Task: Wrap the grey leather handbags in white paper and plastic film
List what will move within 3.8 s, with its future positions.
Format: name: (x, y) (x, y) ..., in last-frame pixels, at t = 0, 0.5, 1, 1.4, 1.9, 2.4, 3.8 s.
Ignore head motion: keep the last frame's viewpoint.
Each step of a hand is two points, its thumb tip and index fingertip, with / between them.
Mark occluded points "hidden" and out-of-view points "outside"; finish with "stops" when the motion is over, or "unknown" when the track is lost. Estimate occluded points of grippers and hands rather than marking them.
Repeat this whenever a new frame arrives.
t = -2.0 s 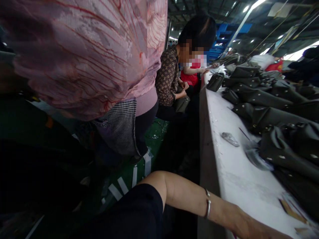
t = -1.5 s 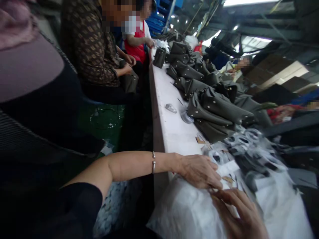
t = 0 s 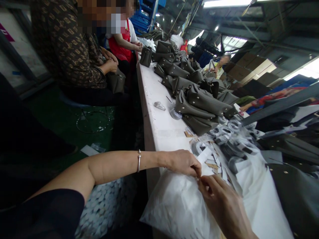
white plastic bag: (179, 206) (182, 206) (182, 208) (182, 211) (186, 213) (188, 219) (185, 221)
left hand: (196, 176)/(201, 178) (200, 175)/(203, 178) (197, 173)/(193, 173) (194, 177)/(192, 178) (204, 179)/(197, 178) (202, 182)/(197, 180) (195, 181)/(194, 179)
right hand: (201, 181)/(201, 186) (205, 180)/(204, 177) (200, 181)/(204, 189) (201, 190)/(205, 197) (205, 178)/(202, 179) (201, 179)/(203, 185) (199, 183)/(202, 186)

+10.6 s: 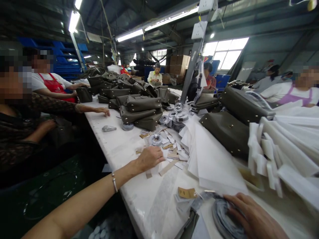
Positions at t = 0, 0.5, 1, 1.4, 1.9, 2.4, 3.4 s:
coiled grey strap in plastic film: (229, 218) (229, 223) (230, 232) (230, 232) hidden hidden (232, 220)
long grey-brown paper strip: hidden (183, 155) (171, 131) (222, 204) (247, 234) (226, 214) (162, 171)
left hand: (166, 160)/(162, 160) (173, 155)/(173, 156) (172, 137)/(173, 142) (237, 225)/(214, 216) outside (235, 222)/(233, 234) (230, 212)/(220, 196)

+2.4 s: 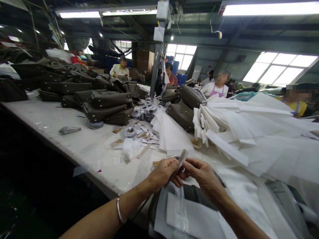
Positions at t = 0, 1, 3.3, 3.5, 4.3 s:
long grey-brown paper strip: (179, 163) (137, 154) stops
short grey paper band: hidden (186, 161) hidden (178, 145) (189, 152)
left hand: (180, 160)/(182, 169) (183, 164)/(179, 158) unknown
right hand: (183, 162)/(180, 168) (196, 166)/(198, 167) unknown

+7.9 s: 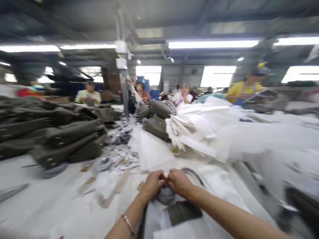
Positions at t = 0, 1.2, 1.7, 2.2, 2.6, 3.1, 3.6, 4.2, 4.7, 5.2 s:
short grey paper band: (165, 176) (171, 181) (170, 181) (168, 182) (167, 180) (165, 178) (164, 176) hidden hidden hidden
left hand: (170, 180)/(169, 180) (169, 180)/(168, 180) (167, 182)/(168, 181) (167, 183)/(167, 182) (167, 183)/(167, 180) (167, 180)/(165, 177) (165, 181)/(163, 173) (163, 177)/(160, 169) (160, 175)/(158, 172) (159, 174)/(158, 171)

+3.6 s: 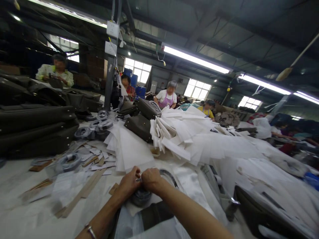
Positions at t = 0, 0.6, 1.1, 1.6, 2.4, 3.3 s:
left hand: (140, 183)/(139, 174) (139, 179)/(136, 170) (136, 177)/(134, 173) stops
right hand: (144, 181)/(144, 181) (141, 183)/(141, 181) (142, 187)/(141, 182) (144, 187)/(143, 181) (143, 184)/(141, 180) (143, 184)/(141, 180)

